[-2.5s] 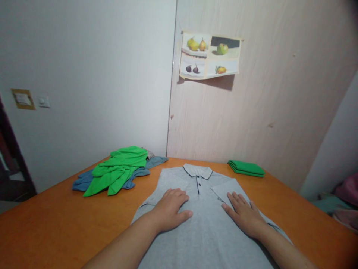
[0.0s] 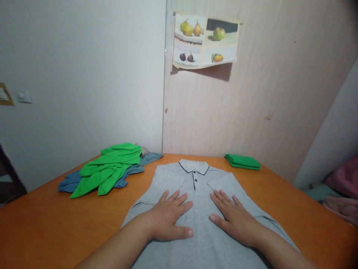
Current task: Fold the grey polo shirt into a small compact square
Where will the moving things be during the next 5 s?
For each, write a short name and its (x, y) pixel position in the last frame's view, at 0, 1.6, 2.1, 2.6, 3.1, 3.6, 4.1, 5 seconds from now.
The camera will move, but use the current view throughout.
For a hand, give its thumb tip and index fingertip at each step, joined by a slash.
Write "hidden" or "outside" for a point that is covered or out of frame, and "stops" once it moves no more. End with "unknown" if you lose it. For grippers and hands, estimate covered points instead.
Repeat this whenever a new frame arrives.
grey polo shirt: (201, 226) (201, 226) (201, 226) (201, 226) outside outside (212, 243) (199, 198)
left hand: (193, 239)/(194, 205) outside/(172, 253) outside outside unknown
right hand: (213, 218)/(211, 196) outside/(290, 267) unknown

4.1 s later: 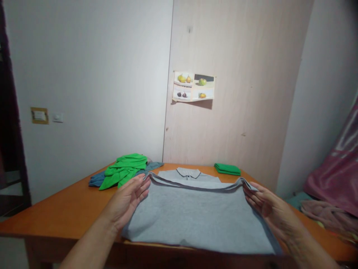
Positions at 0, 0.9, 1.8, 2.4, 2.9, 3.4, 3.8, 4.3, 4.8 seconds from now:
grey polo shirt: (197, 213) (190, 186) (189, 180) (189, 178) (187, 183) stops
left hand: (142, 180)/(145, 177) (164, 158)/(163, 160) (167, 163)/(167, 164) (168, 164)/(166, 164) (178, 177)/(177, 175) (174, 179)/(172, 178) (172, 189)/(170, 185) (180, 192)/(180, 188) (182, 209)/(184, 192)
right hand: (256, 193)/(250, 185) (221, 165)/(220, 165) (216, 170)/(215, 171) (216, 171)/(216, 171) (203, 179)/(205, 176) (206, 181)/(209, 179) (215, 192)/(217, 188) (211, 191)/(212, 186) (199, 206)/(197, 194)

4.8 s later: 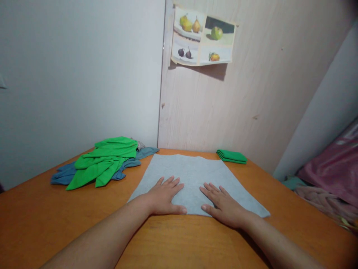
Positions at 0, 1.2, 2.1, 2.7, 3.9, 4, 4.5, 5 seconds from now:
left hand: (184, 213)/(185, 187) (222, 199)/(219, 190) (235, 213)/(225, 193) (230, 212)/(224, 194) (211, 188)/(208, 187) (210, 187)/(208, 189) (207, 189)/(207, 188) (205, 185)/(208, 187)

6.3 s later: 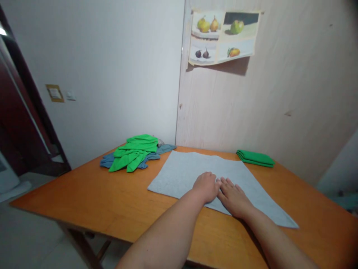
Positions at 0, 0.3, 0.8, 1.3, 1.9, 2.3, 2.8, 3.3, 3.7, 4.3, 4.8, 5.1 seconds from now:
grey polo shirt: (210, 178) (210, 178) (210, 178) (210, 178) (210, 178) (210, 178) (214, 182) (212, 181) (210, 182) (209, 181) (207, 183) (202, 198)
left hand: (221, 182)/(217, 182) (215, 185)/(208, 180) (184, 188)/(178, 176) (173, 188)/(180, 179) (180, 200)/(180, 181) (181, 197)/(181, 182) (177, 195)/(184, 195) (178, 198)/(186, 202) (177, 198)/(183, 199) (161, 195)/(167, 194) (156, 201)/(160, 203) (145, 220)/(147, 225)
right hand: (216, 190)/(217, 181) (214, 190)/(217, 181) (214, 190)/(217, 181) (206, 206)/(206, 186) (206, 205)/(208, 211) (203, 208)/(202, 211) (202, 207)/(201, 208) (200, 210)/(196, 210) (205, 204)/(203, 208) (248, 215)/(242, 204) (250, 219)/(248, 222) (256, 243)/(259, 251)

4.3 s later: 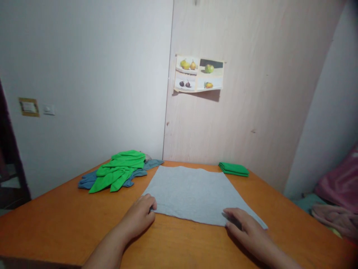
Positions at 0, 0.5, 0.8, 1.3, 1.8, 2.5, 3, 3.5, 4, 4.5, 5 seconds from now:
grey polo shirt: (196, 194) (193, 198) (190, 214) (185, 208) stops
left hand: (149, 214)/(155, 212) (143, 221)/(147, 222) (131, 243)/(133, 249) (164, 217)/(164, 204) (165, 223)/(163, 205) (170, 191)/(165, 184) (167, 183)/(157, 179) (178, 183)/(177, 178) (182, 186)/(180, 180) stops
right hand: (230, 225)/(225, 215) (232, 228)/(231, 232) (237, 250)/(240, 258) (192, 196)/(193, 189) (183, 195)/(189, 186) unknown

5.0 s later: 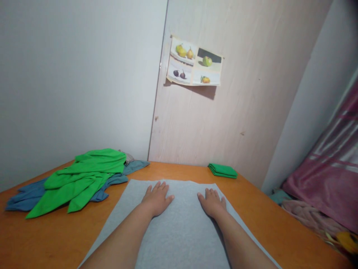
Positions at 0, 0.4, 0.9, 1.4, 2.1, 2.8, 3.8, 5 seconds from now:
left hand: (173, 196)/(169, 187) (174, 197)/(169, 187) (179, 198)/(177, 191) stops
right hand: (201, 194)/(208, 190) (209, 192)/(216, 189) (190, 193)/(194, 186) (200, 193)/(204, 186) (215, 187)/(218, 188) (196, 215)/(198, 201) (197, 228)/(201, 210) (218, 222)/(219, 209)

